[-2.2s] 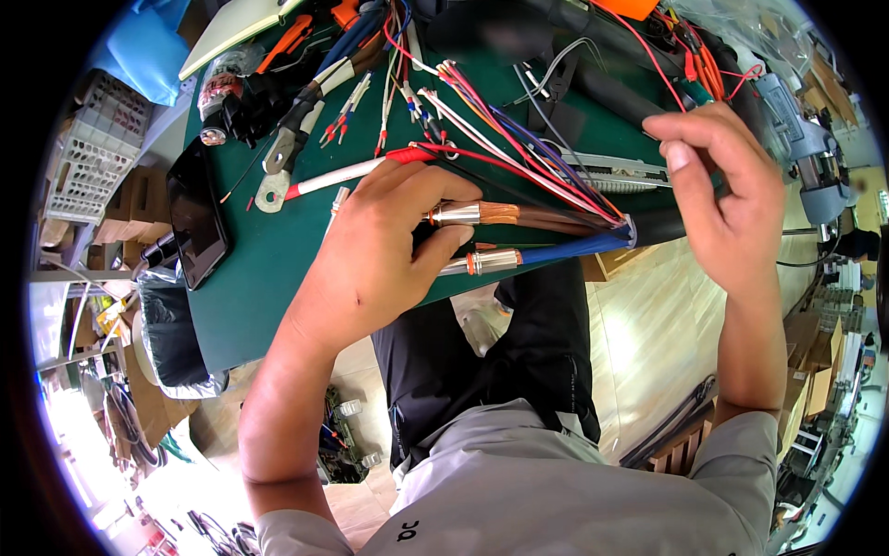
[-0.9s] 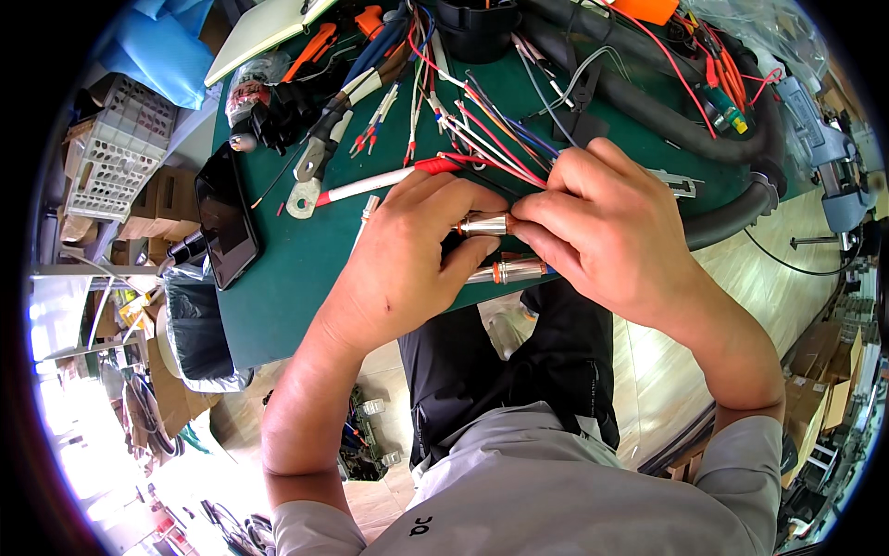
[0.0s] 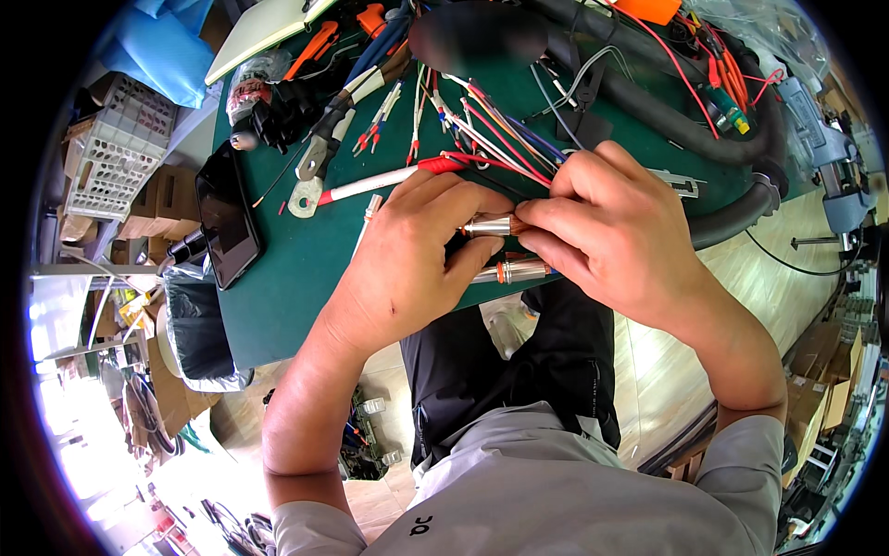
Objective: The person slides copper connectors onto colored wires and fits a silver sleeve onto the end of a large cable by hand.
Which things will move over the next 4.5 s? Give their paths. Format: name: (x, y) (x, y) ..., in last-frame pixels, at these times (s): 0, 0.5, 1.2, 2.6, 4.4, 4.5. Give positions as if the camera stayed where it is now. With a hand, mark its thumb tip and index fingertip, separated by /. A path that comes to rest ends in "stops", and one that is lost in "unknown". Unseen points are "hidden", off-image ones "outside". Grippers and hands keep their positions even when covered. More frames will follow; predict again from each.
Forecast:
silver pin connector with orange ring: (489, 225) (487, 225) (471, 209) hidden hidden hidden
thick brown wire with stripped copper end: (520, 224) (530, 225) (536, 222) (542, 218) (556, 208) (557, 208)
left hand: (480, 240)/(492, 208) (484, 239)/(491, 209) (469, 225)/(478, 191) (537, 205)/(519, 217) (506, 170)/(505, 175) (505, 171)/(505, 176)
right hand: (535, 240)/(554, 229) (553, 249)/(567, 225) (543, 230)/(565, 220) (559, 231)/(570, 213) (579, 188)/(613, 151) (579, 181)/(615, 152)

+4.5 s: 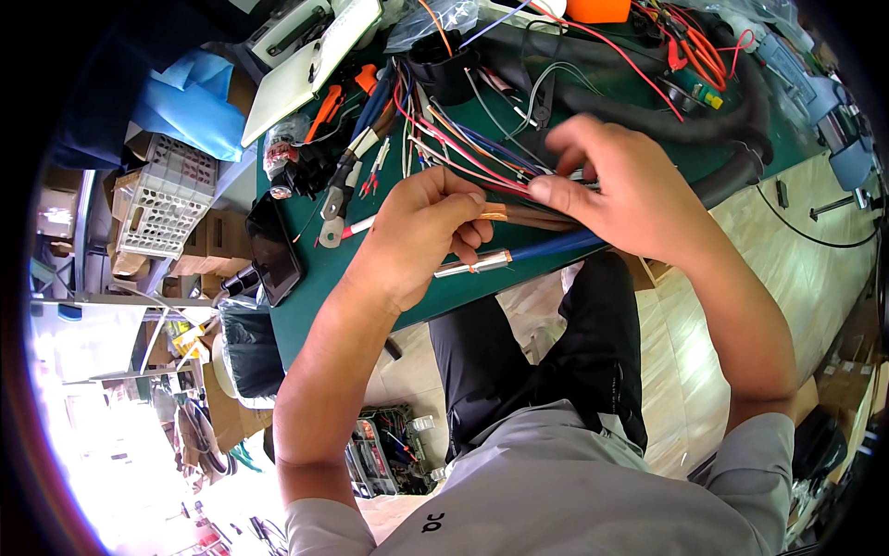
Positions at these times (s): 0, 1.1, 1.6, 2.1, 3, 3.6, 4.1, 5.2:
thick brown wire with stripped copper end: (529, 217) (530, 216) (532, 220) (534, 227) (535, 226) (525, 223) (511, 223) (514, 218)
bundle of thin multicolored wires: (489, 156) (699, 211) (662, 253) (710, 252) (669, 285) (633, 321) stops
left hand: (477, 193)/(481, 197) (477, 191)/(478, 199) (476, 194)/(477, 201) (483, 206)/(482, 215) (487, 210)/(486, 218) (488, 212)/(490, 218) (485, 209)/(490, 212) (434, 221)/(438, 200)
right hand: (531, 191)/(566, 159) (737, 189)/(693, 202) (700, 244)/(669, 249) (694, 241)/(679, 231) (579, 104)/(546, 210) (540, 241)/(547, 221) (544, 228)/(552, 223) (536, 234)/(550, 219)

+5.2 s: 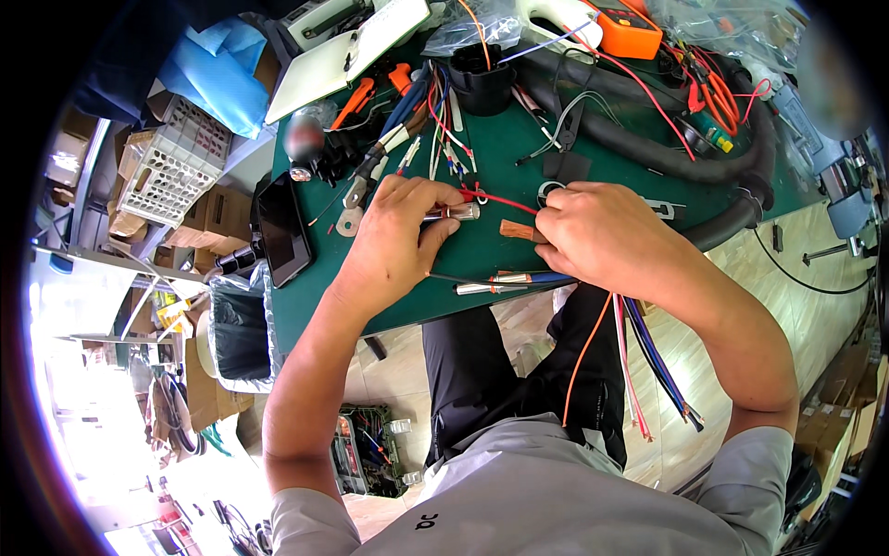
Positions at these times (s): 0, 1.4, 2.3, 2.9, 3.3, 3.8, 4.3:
silver pin connector with orange ring: (461, 213) (489, 228) (493, 233) stops
left hand: (450, 225)/(458, 205) (481, 240)/(482, 217) (477, 247)/(483, 222) stops
right hand: (547, 250)/(562, 237) (548, 254)/(560, 238) (537, 253)/(543, 242) (532, 251)/(535, 242) (527, 253)/(532, 243) (517, 251)/(532, 245) (514, 242)/(531, 245)

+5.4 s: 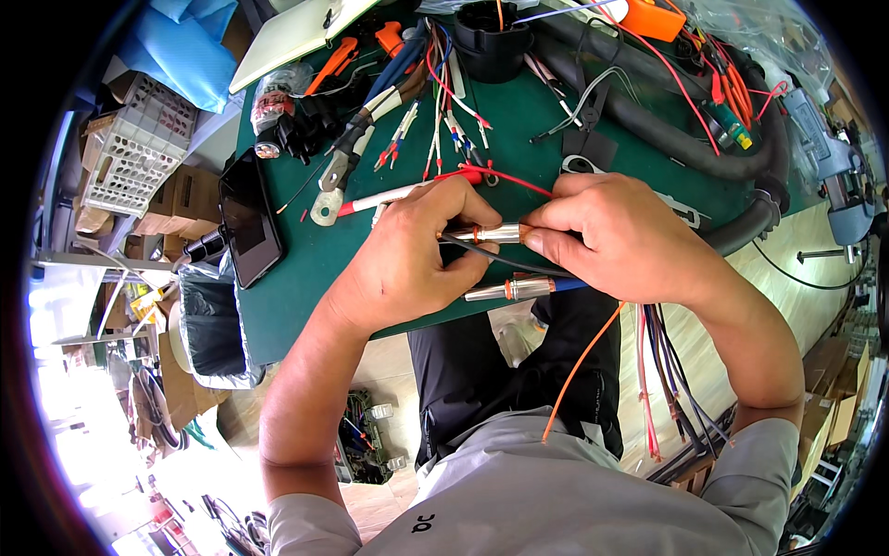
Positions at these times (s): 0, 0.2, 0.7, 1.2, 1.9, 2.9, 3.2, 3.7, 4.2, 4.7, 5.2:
right hand: (528, 230)/(546, 233) (533, 235)/(554, 244) (536, 238)/(548, 245) (540, 237)/(552, 244) (538, 238)/(557, 248) (533, 228)/(561, 246) (535, 232)/(564, 248) (535, 237)/(568, 251) (538, 236)/(565, 253) (534, 233)/(557, 240) (538, 234)/(564, 257)

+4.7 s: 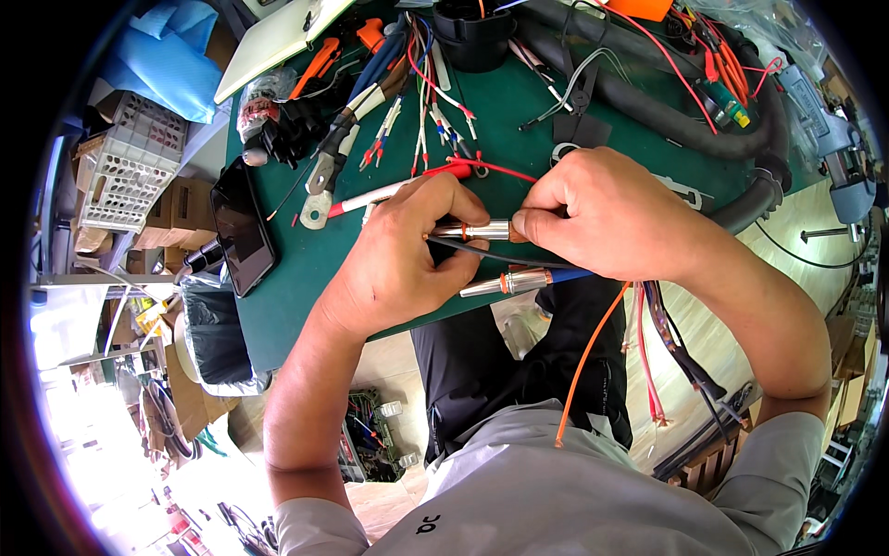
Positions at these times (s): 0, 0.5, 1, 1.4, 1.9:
right hand: (528, 224)/(553, 229) (532, 224)/(560, 246) (532, 224)/(562, 244) (528, 224)/(555, 232) (529, 225)/(562, 242)

